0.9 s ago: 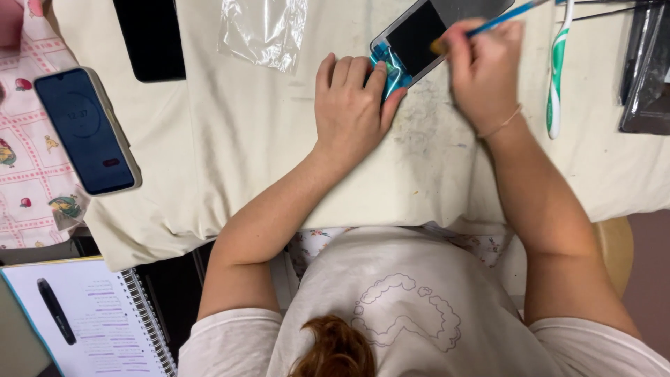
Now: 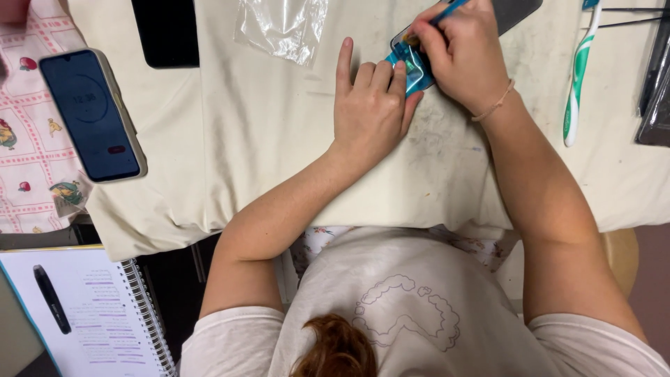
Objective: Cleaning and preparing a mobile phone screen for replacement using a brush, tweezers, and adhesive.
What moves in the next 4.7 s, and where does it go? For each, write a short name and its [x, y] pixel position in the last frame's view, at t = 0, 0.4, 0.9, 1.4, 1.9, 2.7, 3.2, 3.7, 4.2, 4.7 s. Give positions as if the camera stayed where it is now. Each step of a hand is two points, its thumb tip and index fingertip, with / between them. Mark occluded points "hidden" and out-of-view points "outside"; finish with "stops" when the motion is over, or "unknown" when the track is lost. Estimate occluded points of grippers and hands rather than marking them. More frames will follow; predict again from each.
blue-handled paintbrush: [450, 9] hidden hidden hidden [517, 30] [478, 31] [479, 8] [490, 35] [500, 61] [538, 23]
phone screen panel with blue film: [466, 26] [455, 30] [454, 31] [455, 29] [448, 31] [459, 18] [466, 14] [460, 31] [470, 27] [459, 27]
left hand: [421, 90]/[399, 62] [422, 90]/[400, 63] [421, 91]/[398, 64] [420, 92]/[397, 66] [419, 91]/[396, 63] [423, 88]/[398, 65] [422, 87]/[401, 66] [422, 83]/[412, 59] [426, 83]/[410, 46] [389, 83]/[394, 34]
right hand: [418, 20]/[416, 45] outside/[471, 11] outside/[519, 16] outside/[542, 16] [472, 38]/[460, 56] [435, 35]/[427, 50] [430, 26]/[433, 43] unknown

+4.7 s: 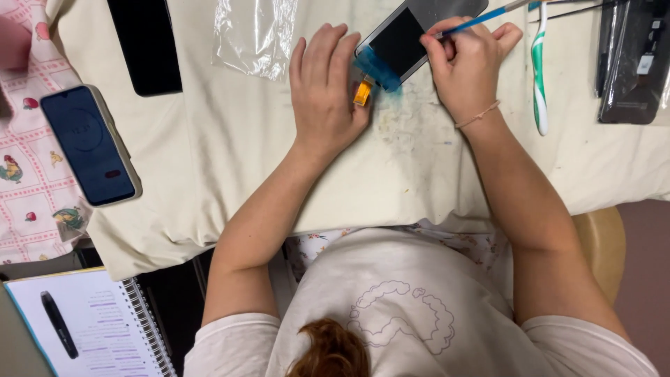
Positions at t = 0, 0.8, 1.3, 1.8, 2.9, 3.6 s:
blue-handled paintbrush: [484, 18] [470, 86] [493, 77] [502, 40] [506, 26] [506, 26]
phone screen panel with blue film: [412, 29] [409, 34] [417, 41] [425, 41] [411, 37] [414, 32]
green and white toothbrush: [538, 59] [538, 59] [538, 59] hidden [434, 58] [419, 93]
left hand: [356, 86]/[352, 41] [413, 111]/[402, 53] [426, 105]/[403, 58] [421, 55]/[415, 32] [368, 94]/[353, 90] [366, 96]/[351, 87]
right hand: [427, 33]/[437, 59] [429, 54]/[415, 51] [462, 37]/[444, 31] [486, 42]/[508, 68] [454, 87]/[430, 56] [436, 118]/[411, 91]

